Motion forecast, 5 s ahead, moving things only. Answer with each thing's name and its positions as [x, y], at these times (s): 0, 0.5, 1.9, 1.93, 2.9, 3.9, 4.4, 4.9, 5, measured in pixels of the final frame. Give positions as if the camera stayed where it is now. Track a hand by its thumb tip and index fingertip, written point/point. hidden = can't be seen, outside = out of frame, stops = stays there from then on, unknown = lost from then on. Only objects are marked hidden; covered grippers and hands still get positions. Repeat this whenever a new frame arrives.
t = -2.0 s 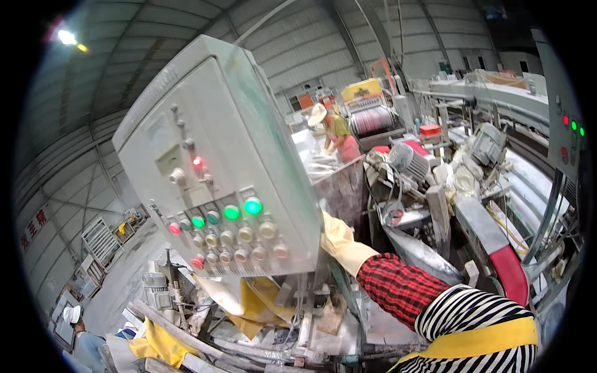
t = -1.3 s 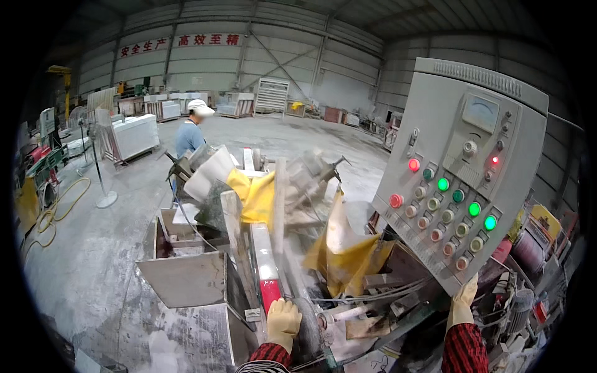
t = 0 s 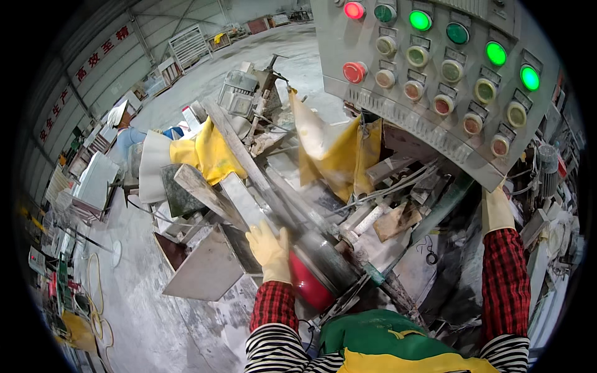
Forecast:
small gray stone tile: [267, 233] [265, 229] [267, 237] [267, 235] [274, 241] [272, 250] [276, 248] [280, 251] [281, 251]
left hand: [282, 230]/[261, 220] [284, 230]/[265, 218] [289, 237]/[271, 229] [290, 237]/[271, 228] [299, 243]/[277, 234] [301, 252]/[280, 244] [305, 254]/[285, 245] [309, 256]/[289, 248] [310, 257]/[291, 249]
right hand: [496, 146]/[491, 139] [500, 151]/[494, 144] [486, 135]/[481, 125] [486, 135]/[482, 125] [485, 136]/[486, 124] [471, 141]/[482, 125] [476, 138]/[486, 125] stops

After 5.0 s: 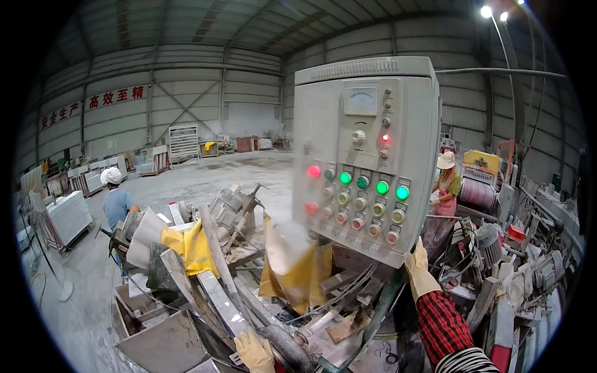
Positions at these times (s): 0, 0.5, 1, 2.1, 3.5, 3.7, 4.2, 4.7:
small gray stone tile: [244, 333] [247, 334] [359, 343] [493, 354] hidden hidden hidden hidden
small gray stone tile: hidden [239, 315] [239, 315] hidden [237, 325] [238, 324] [267, 351] [407, 335]
left hand: [268, 342]/[252, 334] [268, 344]/[255, 335] [355, 356]/[354, 333] [384, 352]/[383, 349] [251, 331]/[223, 320] [252, 333]/[229, 322] [278, 363]/[259, 345] [392, 342]/[383, 327]
right hand: [404, 246]/[413, 233] [411, 257]/[420, 238] [378, 351]/[369, 347] [484, 360]/[496, 363] [416, 347]/[416, 341] [403, 349]/[403, 343] [379, 368]/[376, 362] [406, 344]/[404, 335]

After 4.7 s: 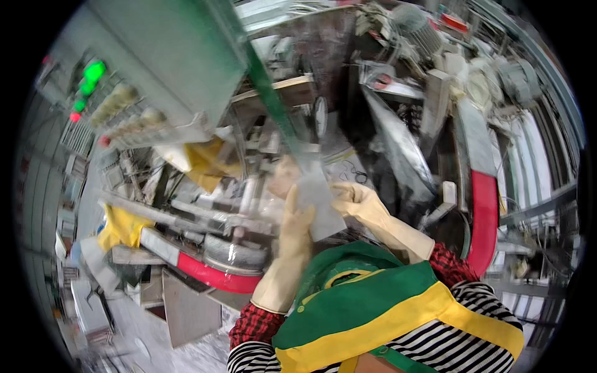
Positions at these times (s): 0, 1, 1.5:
small gray stone tile: [319, 205] [460, 189] [485, 180]
left hand: [313, 208]/[298, 186] [423, 175]/[415, 155] [348, 206]/[341, 192]
right hand: [334, 205]/[331, 187] [439, 206]/[431, 191] [471, 185]/[478, 186]

